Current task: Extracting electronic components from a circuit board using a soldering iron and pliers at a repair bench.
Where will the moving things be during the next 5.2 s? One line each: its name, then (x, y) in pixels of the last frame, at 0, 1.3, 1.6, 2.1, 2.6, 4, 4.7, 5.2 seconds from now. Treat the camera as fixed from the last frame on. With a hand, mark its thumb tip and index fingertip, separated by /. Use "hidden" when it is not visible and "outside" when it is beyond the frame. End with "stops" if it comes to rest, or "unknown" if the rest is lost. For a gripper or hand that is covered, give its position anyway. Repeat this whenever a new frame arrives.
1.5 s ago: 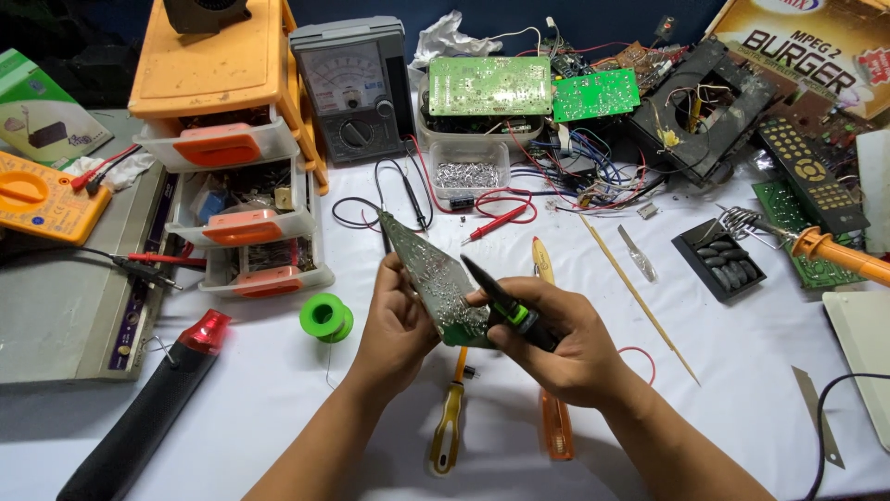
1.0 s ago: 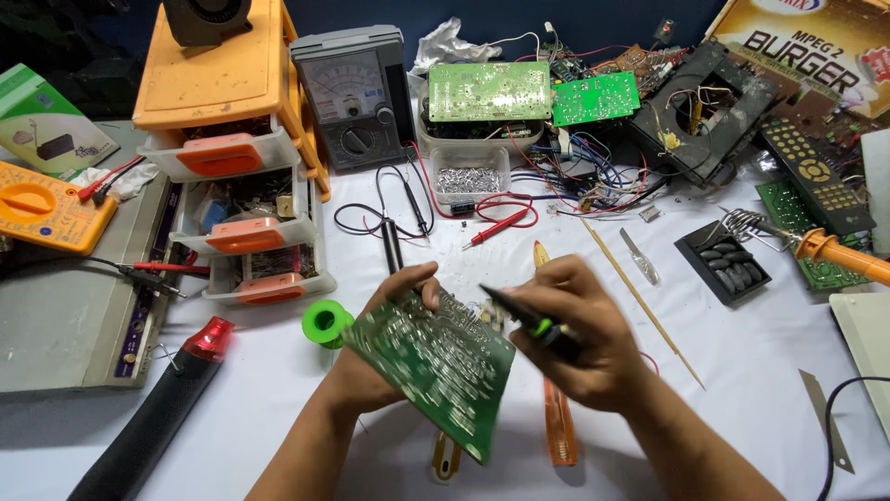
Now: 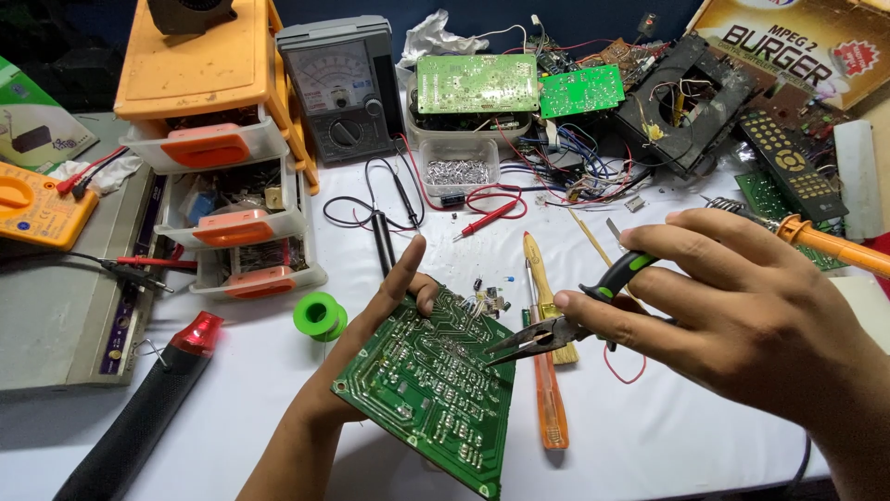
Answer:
green circuit board with brown component side: (434, 381) (427, 409) (428, 416) (425, 415) (392, 382) (442, 312) (443, 282) (487, 264)
black and green needle-nose pliers: (573, 323) (552, 342) (550, 351) (546, 347) (610, 298) (610, 313) stops
left hand: (433, 341)/(424, 247) (437, 361)/(454, 271) (444, 388)/(465, 278) (440, 392)/(467, 279) (396, 329)/(409, 244) (444, 341)/(422, 235) (437, 308)/(433, 272) (433, 296)/(442, 297)
right hand: (626, 289)/(568, 292) (570, 327)/(532, 327) (558, 352)/(535, 338) (556, 340)/(523, 330) (602, 319)/(601, 278) (475, 400)/(458, 248) (465, 354)/(493, 229) (482, 352)/(516, 220)

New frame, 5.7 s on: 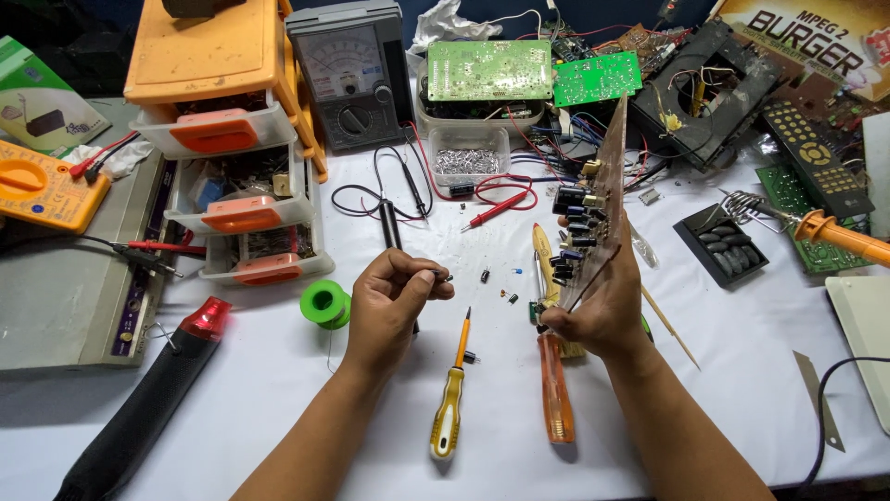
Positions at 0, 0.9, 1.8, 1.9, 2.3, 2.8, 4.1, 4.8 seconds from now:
green circuit board with brown component side: (595, 216) (514, 204) stops
tiny dark electronic component: (448, 277) (448, 275) (474, 287) (474, 288) (473, 290) (472, 292) (475, 292) (451, 277)
left hand: (432, 274)/(431, 274) (436, 266)/(439, 271) (464, 285)/(470, 283) (465, 288)/(472, 284) (464, 289)/(470, 285) (461, 289)/(469, 285) (467, 291)/(471, 285) (434, 274)/(434, 234)
right hand: (536, 326)/(586, 195) (509, 263)/(567, 191) (473, 289)/(480, 286) (475, 286)/(482, 287) (479, 282)/(477, 290) (478, 284)/(475, 288) (476, 289)/(482, 283) (547, 241)/(539, 212)

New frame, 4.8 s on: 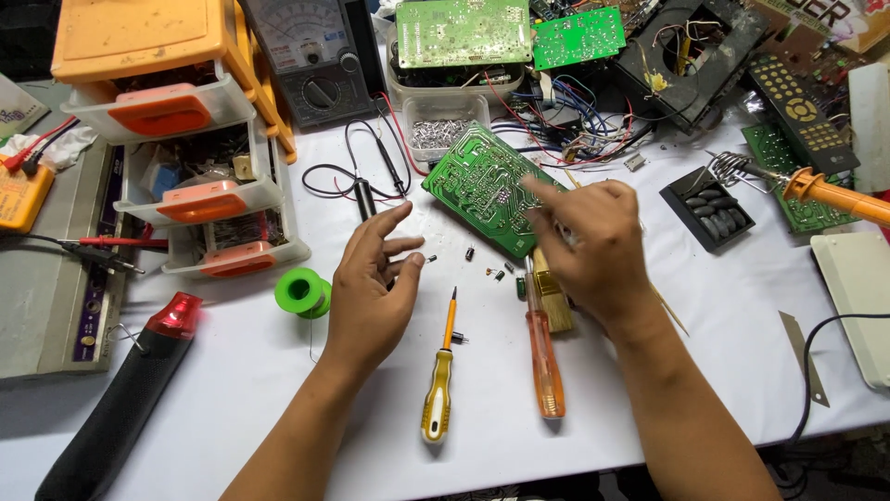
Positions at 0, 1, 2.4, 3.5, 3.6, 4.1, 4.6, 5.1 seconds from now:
green circuit board with brown component side: (489, 188) (498, 177) (567, 147) (486, 205) (480, 192) (461, 202) (464, 196) (458, 230)
left hand: (413, 256)/(411, 213) (429, 255)/(437, 234) (427, 263)/(423, 209) (440, 252)/(441, 219) (449, 255)/(448, 220) (452, 262)/(451, 254) (401, 245)/(448, 243) (369, 219)/(455, 251)
right hand: (531, 214)/(522, 184) (502, 246)/(528, 144) (602, 243)/(568, 148) (509, 284)/(512, 178) (497, 292)/(530, 172) (474, 299)/(518, 181) (481, 282)/(521, 174) (492, 300)/(499, 193)

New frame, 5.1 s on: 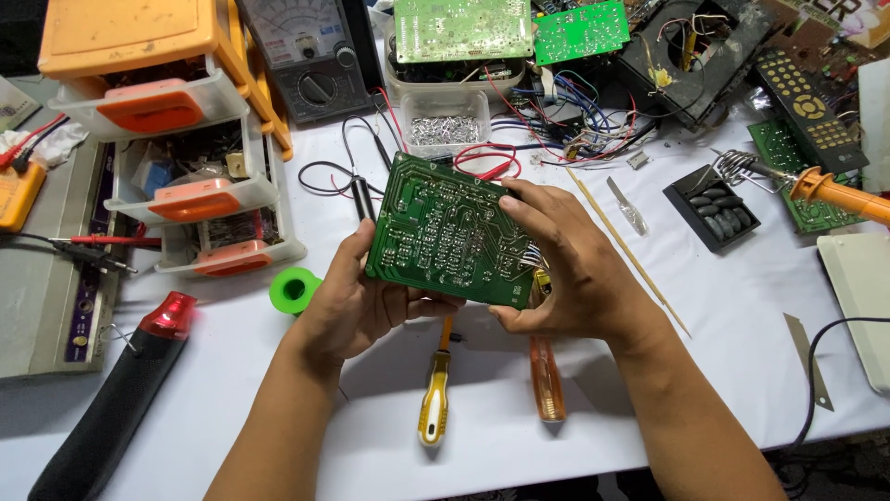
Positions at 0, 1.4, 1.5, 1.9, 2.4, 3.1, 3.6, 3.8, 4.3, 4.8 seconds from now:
green circuit board with brown component side: (453, 232) (419, 208) (418, 208) (422, 212) (416, 209) (398, 202) (404, 203) stops
orange soldering iron: (823, 188) (823, 188) (823, 188) (846, 195) outside (589, 255) (574, 255) (572, 257) (576, 260) (574, 266)
left hand: (363, 219)/(452, 252) (390, 226)/(428, 229) (391, 227)/(428, 229) (393, 228)/(431, 229) (386, 219)/(423, 220) (372, 215)/(409, 217) (377, 219)/(413, 220) stops
right hand: (490, 302)/(497, 193) (883, 247)/(852, 269) outside/(867, 262) (886, 193)/(874, 189) outside (620, 255)/(614, 238) (599, 255)/(590, 246) (598, 256)/(592, 244) (604, 262)/(598, 249) (601, 269)/(598, 260)

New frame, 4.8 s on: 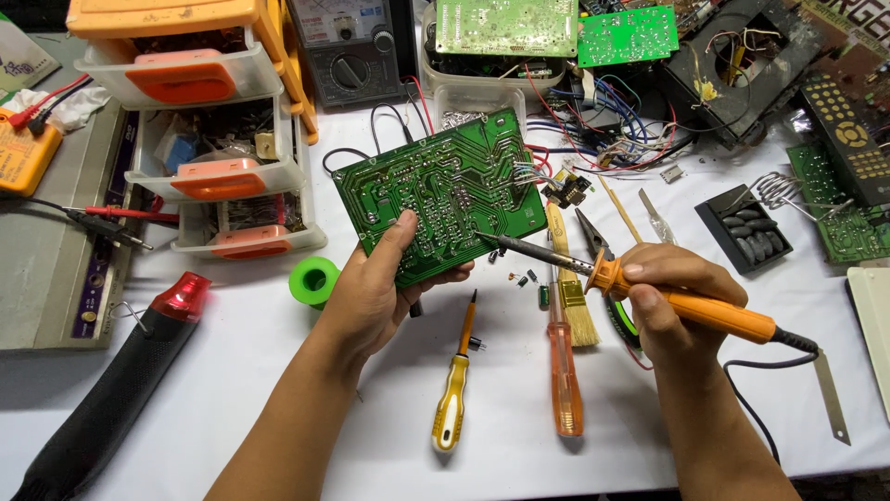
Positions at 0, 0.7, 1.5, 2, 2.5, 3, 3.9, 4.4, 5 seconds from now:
orange soldering iron: (637, 285) (642, 289) (643, 288) (643, 288) (657, 286) (646, 287) (649, 281) stops
left hand: (411, 218)/(446, 218) (415, 219)/(447, 216) (416, 220)/(451, 221) (418, 221)/(452, 223) (417, 221)/(448, 218) (418, 219)/(456, 229) (420, 218)/(438, 204) (428, 220)/(443, 209) (429, 222)/(446, 212)
right hand: (641, 286)/(637, 276) (643, 287)/(641, 277) (642, 287)/(641, 276) (644, 288)/(644, 278) (662, 286)/(659, 278) (649, 285)/(644, 275) (655, 280)/(649, 271) stops

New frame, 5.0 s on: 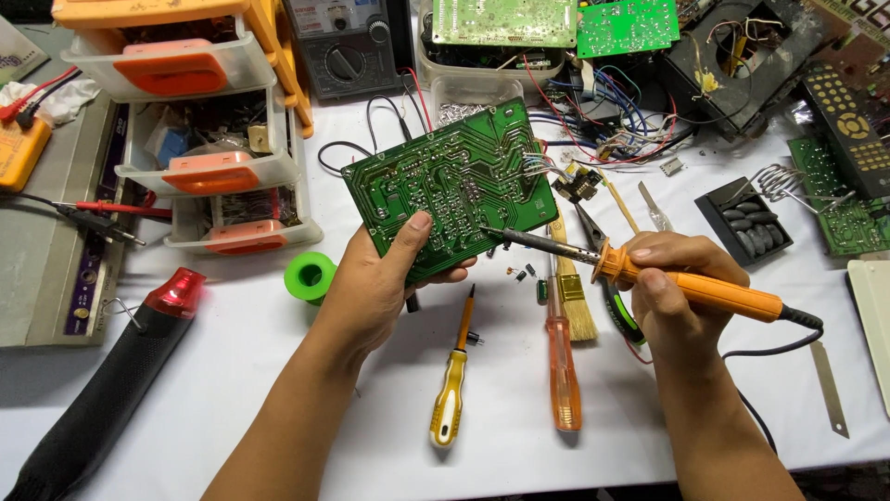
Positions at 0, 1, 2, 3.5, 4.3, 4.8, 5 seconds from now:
orange soldering iron: (644, 273) (645, 276) (647, 275) (650, 286) stops
right hand: (650, 271)/(646, 262) (652, 275)/(648, 264) (656, 274)/(653, 264) (651, 287)/(646, 277) (640, 297)/(634, 289) (644, 288)/(636, 283) (643, 291)/(638, 282)

